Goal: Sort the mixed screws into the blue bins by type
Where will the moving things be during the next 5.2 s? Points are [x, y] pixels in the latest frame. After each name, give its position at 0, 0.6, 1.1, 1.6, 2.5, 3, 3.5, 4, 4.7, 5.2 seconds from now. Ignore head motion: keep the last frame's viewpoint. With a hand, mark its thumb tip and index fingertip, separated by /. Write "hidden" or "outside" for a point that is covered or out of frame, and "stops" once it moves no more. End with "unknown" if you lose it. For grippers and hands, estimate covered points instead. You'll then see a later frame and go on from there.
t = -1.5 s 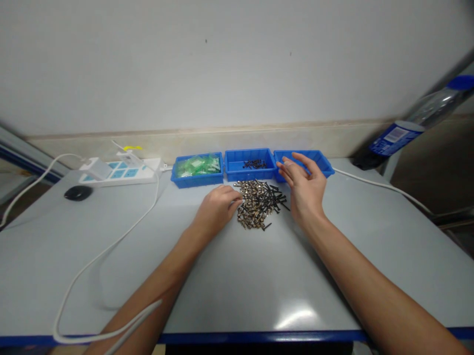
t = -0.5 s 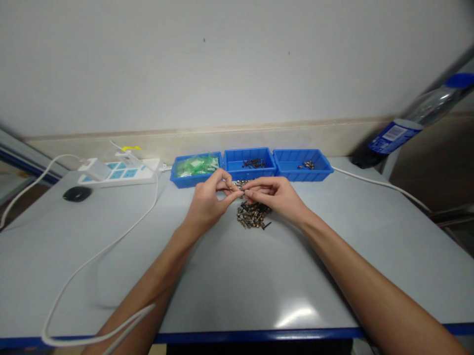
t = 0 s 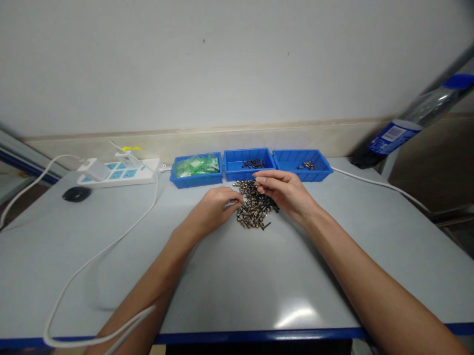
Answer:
small silver screw: hidden hidden hidden hidden [241, 198] [244, 194] [252, 184] hidden hidden hidden
left hand: [240, 205]/[243, 205] [239, 204]/[240, 208] [240, 201]/[242, 205] [237, 203]/[243, 205] [240, 198]/[241, 200] [243, 192]/[244, 194] [240, 206]/[249, 207] [239, 208]/[247, 209] [235, 204]/[239, 206] [234, 200]/[239, 198]
right hand: [255, 180]/[255, 175] [259, 174]/[256, 177] [260, 170]/[256, 178] [263, 169]/[259, 159] [252, 187]/[248, 180] [245, 197]/[249, 190] [253, 182]/[254, 180] [286, 159]/[290, 156] [273, 165]/[272, 163] [261, 173]/[259, 171]

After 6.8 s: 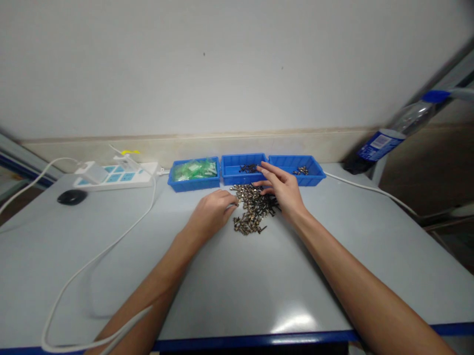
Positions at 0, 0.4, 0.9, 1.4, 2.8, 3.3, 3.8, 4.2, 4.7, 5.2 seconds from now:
small silver screw: hidden [236, 206] [237, 201] [240, 193] hidden hidden hidden hidden hidden hidden
left hand: [234, 206]/[238, 207] [233, 209]/[235, 210] [232, 203]/[239, 205] [241, 192]/[234, 190] [230, 204]/[237, 205] [241, 194]/[231, 192] [244, 195]/[234, 195] [236, 208]/[240, 205] [237, 211]/[242, 211] [237, 202]/[238, 201]
right hand: [260, 169]/[258, 161] [255, 178]/[251, 176] [253, 180]/[251, 179] [242, 195]/[242, 190] [267, 171]/[266, 169] [240, 198]/[239, 193] [243, 197]/[242, 193] [279, 166]/[275, 163] [278, 168]/[278, 161] [260, 175]/[258, 175]

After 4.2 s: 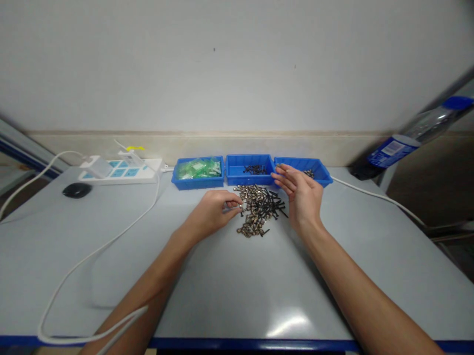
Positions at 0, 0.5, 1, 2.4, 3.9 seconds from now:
left hand: [239, 209]/[243, 207] [239, 212]/[245, 213] [240, 204]/[242, 203] [251, 239]/[247, 224] [253, 204]/[241, 199]
right hand: [285, 170]/[281, 166] [285, 171]/[284, 164] [266, 177]/[263, 177] [260, 241]/[260, 226] [257, 207]/[252, 202]

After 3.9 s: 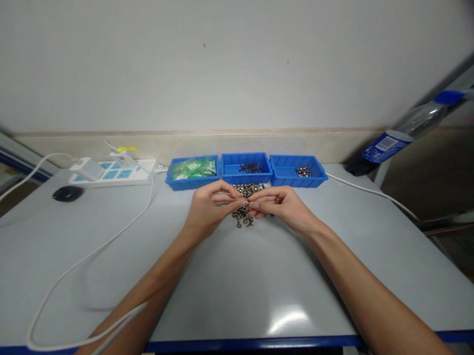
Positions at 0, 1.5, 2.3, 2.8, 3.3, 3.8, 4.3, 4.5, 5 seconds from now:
small silver screw: hidden [238, 199] [246, 201] [258, 190] hidden hidden hidden hidden hidden
left hand: [248, 203]/[236, 198] [239, 202]/[239, 197] [248, 204]/[241, 195] [239, 216]/[242, 210] [230, 216]/[237, 219] [237, 210]/[243, 211] [243, 209]/[245, 207] stops
right hand: [252, 206]/[247, 201] [263, 185]/[261, 181] [250, 204]/[247, 198] [259, 187]/[261, 184] [284, 171]/[288, 162] [270, 179]/[268, 177] [252, 200]/[247, 195] [250, 203]/[246, 201] [246, 207]/[249, 209]

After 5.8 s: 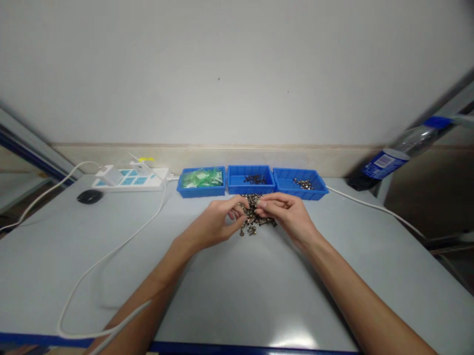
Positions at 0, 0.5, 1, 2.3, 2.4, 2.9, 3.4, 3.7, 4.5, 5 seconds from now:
left hand: [246, 220]/[250, 214] [240, 224]/[242, 230] [236, 227]/[242, 232] [250, 209]/[244, 202] [252, 210]/[243, 200] [254, 213]/[243, 205] [240, 222]/[242, 223] [238, 222]/[241, 226] [248, 228]/[250, 231] [241, 225]/[245, 229]
right hand: [259, 203]/[259, 201] [284, 186]/[287, 179] [282, 186]/[282, 181] [256, 209]/[254, 203] [254, 212]/[251, 205] [255, 214]/[253, 210] [288, 186]/[287, 180] [285, 186]/[284, 180] [278, 189]/[275, 186] [277, 189]/[274, 187]

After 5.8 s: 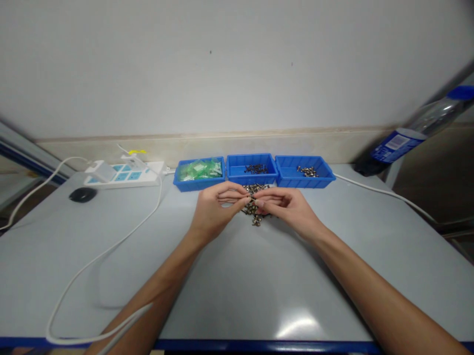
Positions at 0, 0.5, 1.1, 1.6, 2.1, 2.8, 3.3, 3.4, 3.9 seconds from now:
small silver screw: hidden hidden hidden [238, 201] [256, 205] hidden hidden hidden hidden
left hand: [253, 200]/[246, 194] [249, 208]/[251, 201] [235, 213]/[239, 214] [236, 206]/[237, 206] [257, 206]/[249, 204] [244, 215]/[247, 218] [253, 209]/[250, 208] [253, 209]/[248, 203] [256, 211]/[243, 199]
right hand: [255, 204]/[253, 198] [259, 203]/[258, 197] [287, 175]/[292, 169] [277, 181]/[276, 178] [260, 205]/[257, 201] [298, 172]/[300, 164] [271, 186]/[268, 183] [266, 193]/[263, 189] [260, 208]/[255, 203]

